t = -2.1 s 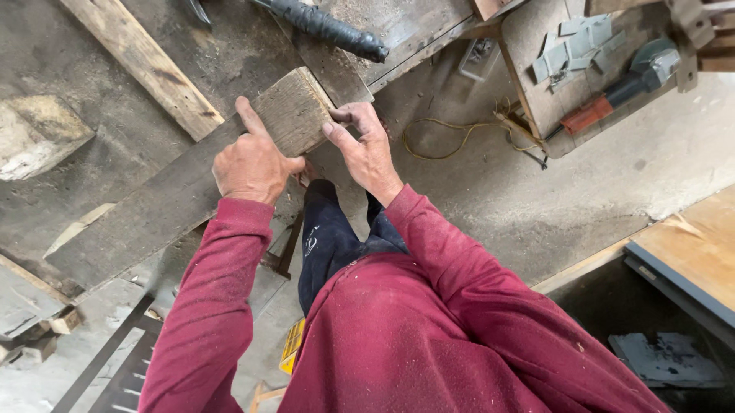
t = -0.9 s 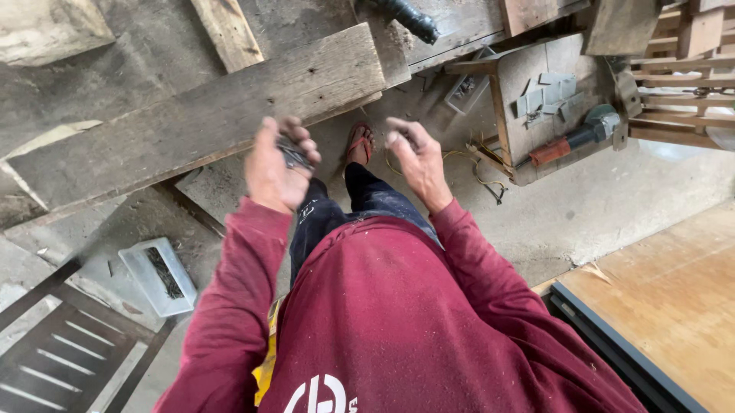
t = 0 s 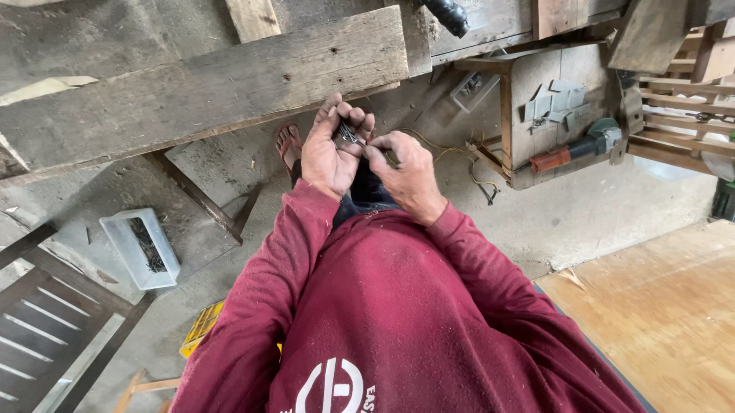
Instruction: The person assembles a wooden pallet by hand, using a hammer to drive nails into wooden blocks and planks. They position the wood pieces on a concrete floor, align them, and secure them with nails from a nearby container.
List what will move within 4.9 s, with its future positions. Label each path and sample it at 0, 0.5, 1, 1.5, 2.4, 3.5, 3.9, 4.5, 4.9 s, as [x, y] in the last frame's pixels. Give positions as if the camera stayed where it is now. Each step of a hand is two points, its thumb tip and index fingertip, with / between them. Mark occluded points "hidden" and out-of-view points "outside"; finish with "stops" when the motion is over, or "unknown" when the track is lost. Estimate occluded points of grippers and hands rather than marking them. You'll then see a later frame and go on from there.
claw hammer with black grip: [442, 9] [442, 9] [442, 9] [442, 9] [442, 9] [447, 56] [434, 109] [435, 104] [447, 85]
long weathered grey plank: [207, 94] [207, 94] [207, 94] [214, 72] [216, 70] [197, 65] stops
single steel nail: [363, 142] [386, 109] [374, 2] outside outside [390, 6] [395, 8] [390, 10] [389, 8]
left hand: [329, 110]/[336, 99] [377, 126]/[376, 95] [372, 10]/[359, 22] outside outside [396, 12]/outside [399, 18]/[400, 5] [391, 17]/[391, 1] outside
right hand: [370, 152]/[376, 147] [400, 121]/[411, 118] [408, 78]/[421, 6] [398, 74]/[405, 23] [398, 71]/[410, 24] [428, 107]/[442, 88] [416, 150]/[418, 153] [423, 144]/[423, 150] [439, 120]/[438, 131]

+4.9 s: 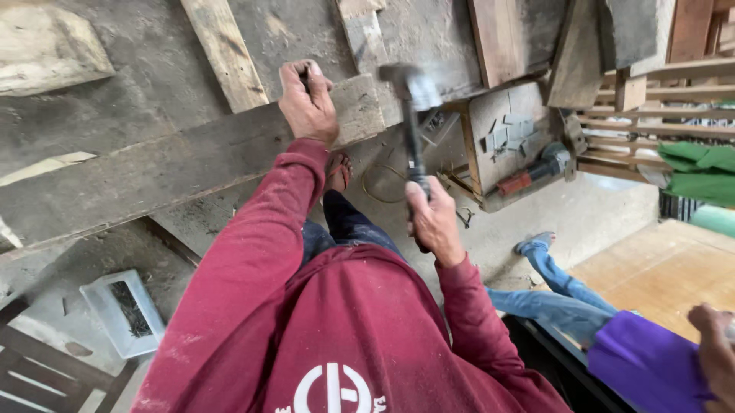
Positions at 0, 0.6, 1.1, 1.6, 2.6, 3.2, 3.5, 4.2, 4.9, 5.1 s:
claw hammer with black grip: [413, 149] [508, 157] [386, 148] [379, 184] [362, 188] [370, 186] [370, 194] [365, 206] [397, 187] [370, 115]
bunch of nails: hidden [300, 70] [292, 69] [299, 90] [286, 148] hidden hidden [283, 119] hidden hidden
left hand: [311, 63]/[311, 67] [305, 56]/[301, 51] [305, 59]/[303, 56] [294, 56]/[300, 56] [282, 112]/[288, 120] [321, 127]/[320, 120] [321, 131]/[319, 122] [294, 115]/[298, 114] [309, 148]/[292, 121] [307, 154]/[301, 127]
right hand: [412, 182]/[413, 189] [476, 190]/[465, 188] [388, 188]/[387, 199] [376, 218]/[373, 225] [359, 218]/[357, 226] [363, 220]/[364, 225] [362, 236]/[365, 238] [362, 242]/[365, 244] [393, 232]/[397, 231] [382, 155]/[389, 160]

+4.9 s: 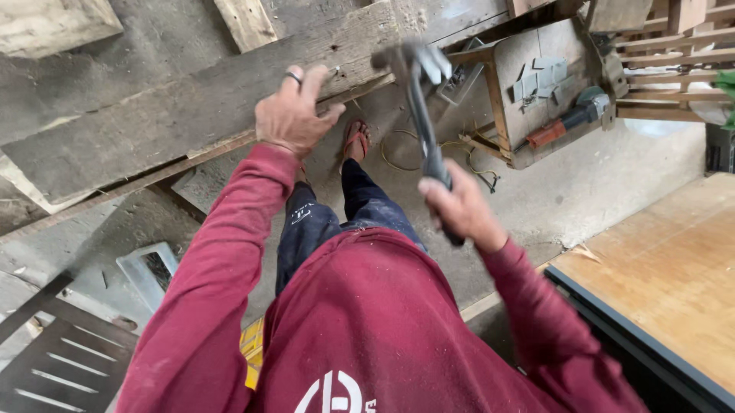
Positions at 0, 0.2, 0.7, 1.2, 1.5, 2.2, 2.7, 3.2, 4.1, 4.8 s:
claw hammer with black grip: [427, 138] [402, 52] [395, 54] [440, 142] [401, 150] [396, 123] [373, 123] outside outside outside
long weathered grey plank: [207, 106] [207, 106] [207, 106] [207, 106] [207, 106] [207, 106] [207, 106] [207, 106] [270, 118] [285, 108]
pale wooden block: [29, 181] [29, 181] [29, 181] [29, 181] [29, 181] [29, 181] [29, 181] [29, 181] [19, 214] [11, 219]
left hand: [334, 102]/[316, 72] [332, 109]/[325, 78] [332, 112]/[323, 76] [271, 28]/[274, 30] [265, 20]/[267, 22] [268, 12]/[269, 16] [260, 11]/[277, 25] [164, 193]/[175, 198] [21, 210]/[26, 195] [38, 210]/[45, 197]
right hand: [423, 185]/[427, 185] [415, 96]/[421, 106] [407, 103]/[416, 108] [422, 205]/[418, 191] [399, 177]/[403, 177] [391, 173]/[393, 182] [368, 158]/[375, 165] outside [178, 224]/[180, 198] [217, 189]/[198, 178]

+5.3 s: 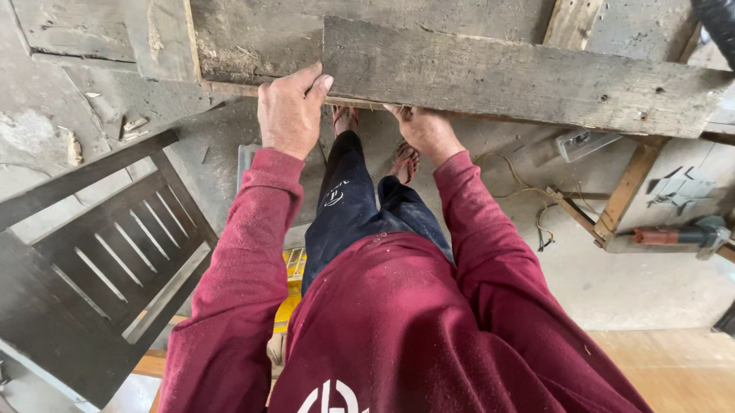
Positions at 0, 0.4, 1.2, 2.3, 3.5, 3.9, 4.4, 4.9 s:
long weathered grey plank: [517, 80] [536, 87] [530, 89] [519, 79] [520, 88] [524, 77] [530, 83] [522, 80]
left hand: [330, 79]/[318, 61] [346, 119]/[343, 11] [341, 110]/[344, 14] [327, 86]/[315, 70] [333, 87]/[323, 74] [329, 84]/[319, 69] [331, 85]/[321, 71] [339, 90]/[316, 85]
right hand: [394, 115]/[400, 94] [405, 121]/[390, 109] [394, 114]/[409, 93] [416, 110]/[395, 94] [387, 116]/[405, 103] [387, 110]/[408, 108] [390, 110]/[415, 100] [385, 140]/[389, 127]

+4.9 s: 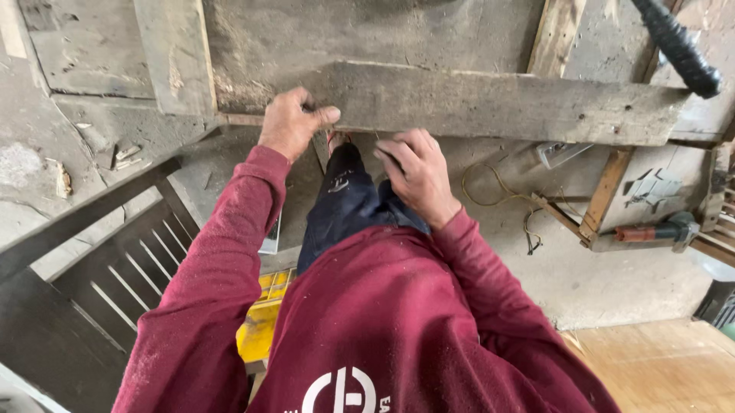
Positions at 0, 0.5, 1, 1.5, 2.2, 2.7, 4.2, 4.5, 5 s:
claw hammer with black grip: [660, 23] [660, 23] [660, 23] [660, 23] [634, 5] [451, 145] [444, 169] [438, 174] [443, 166]
bunch of nails: hidden [305, 124] [326, 137] [330, 94] [351, 107] hidden [357, 85] hidden hidden
single steel nail: hidden hidden hidden [333, 72] [370, 93] [377, 89] [389, 105] stops
left hand: [336, 115]/[314, 110] [291, 111]/[305, 93] [317, 121]/[315, 123] [341, 74]/[332, 73] [380, 98]/[375, 89] [384, 97]/[382, 85] [369, 83]/[371, 71] [325, 58]/[334, 54] [308, 42]/[308, 47]
right hand: [380, 159]/[384, 147] [366, 122]/[375, 115] [354, 120]/[366, 111] [362, 126]/[371, 117] [628, 42]/[661, 24] [454, 182]/[454, 179] [440, 200]/[440, 206] [433, 198]/[434, 200] [444, 193]/[442, 201]

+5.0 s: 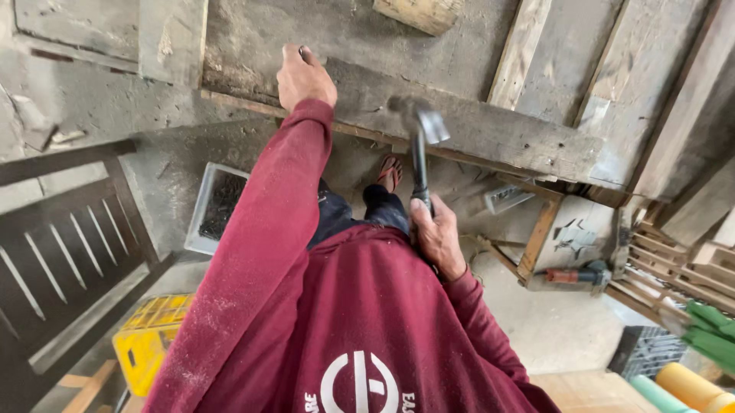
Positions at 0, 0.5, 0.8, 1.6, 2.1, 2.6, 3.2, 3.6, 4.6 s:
claw hammer with black grip: [419, 174] [421, 170] [733, 228] [412, 155] [384, 151] [388, 151] [394, 143] [386, 124] [372, 111]
bunch of nails: hidden hidden hidden [288, 82] [306, 87] [298, 62] hidden hidden hidden
single steel nail: hidden hidden hidden hidden [318, 54] [322, 51] [328, 63] [332, 72] hidden
left hand: [303, 49]/[301, 55] [303, 52]/[285, 61] [296, 54]/[291, 68] [277, 57]/[283, 58] [303, 58]/[298, 61] [321, 55]/[318, 53] [332, 70]/[328, 58] [336, 76]/[332, 66] [287, 46]/[283, 51]
right hand: [418, 199]/[415, 208] [422, 189]/[423, 199] [537, 208]/[515, 182] [405, 185]/[405, 193] [374, 181]/[374, 181] [379, 180]/[380, 181] [394, 177]/[399, 182] [392, 161]/[399, 166] [402, 127]/[405, 128]

